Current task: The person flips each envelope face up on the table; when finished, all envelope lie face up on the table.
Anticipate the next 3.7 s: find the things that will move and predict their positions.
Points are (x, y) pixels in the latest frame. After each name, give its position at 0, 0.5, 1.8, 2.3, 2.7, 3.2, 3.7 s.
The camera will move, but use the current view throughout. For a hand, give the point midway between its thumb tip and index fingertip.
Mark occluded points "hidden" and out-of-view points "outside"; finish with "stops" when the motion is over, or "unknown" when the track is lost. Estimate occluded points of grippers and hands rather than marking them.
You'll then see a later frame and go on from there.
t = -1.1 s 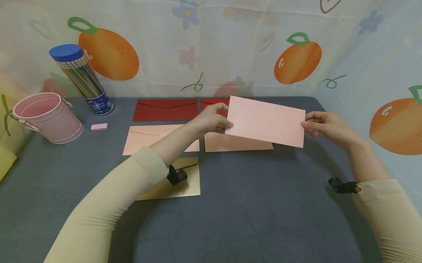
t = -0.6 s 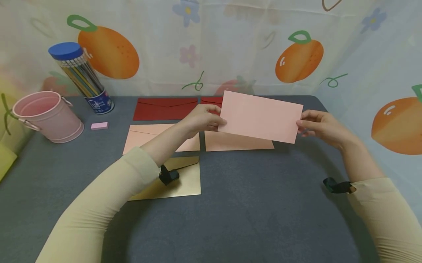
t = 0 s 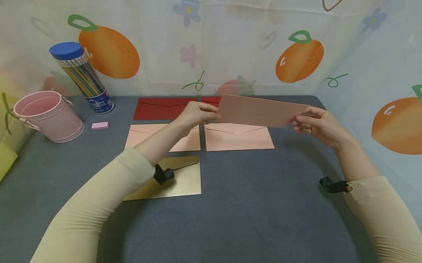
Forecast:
pink envelope: (259, 111) (257, 118) (250, 146) (248, 157) (246, 167) (246, 171) hidden
left hand: (217, 115) (213, 112) (211, 134) (208, 144) (207, 152) (207, 156) unknown
right hand: (293, 118) (289, 121) (276, 130) (274, 140) (273, 150) (272, 155) unknown

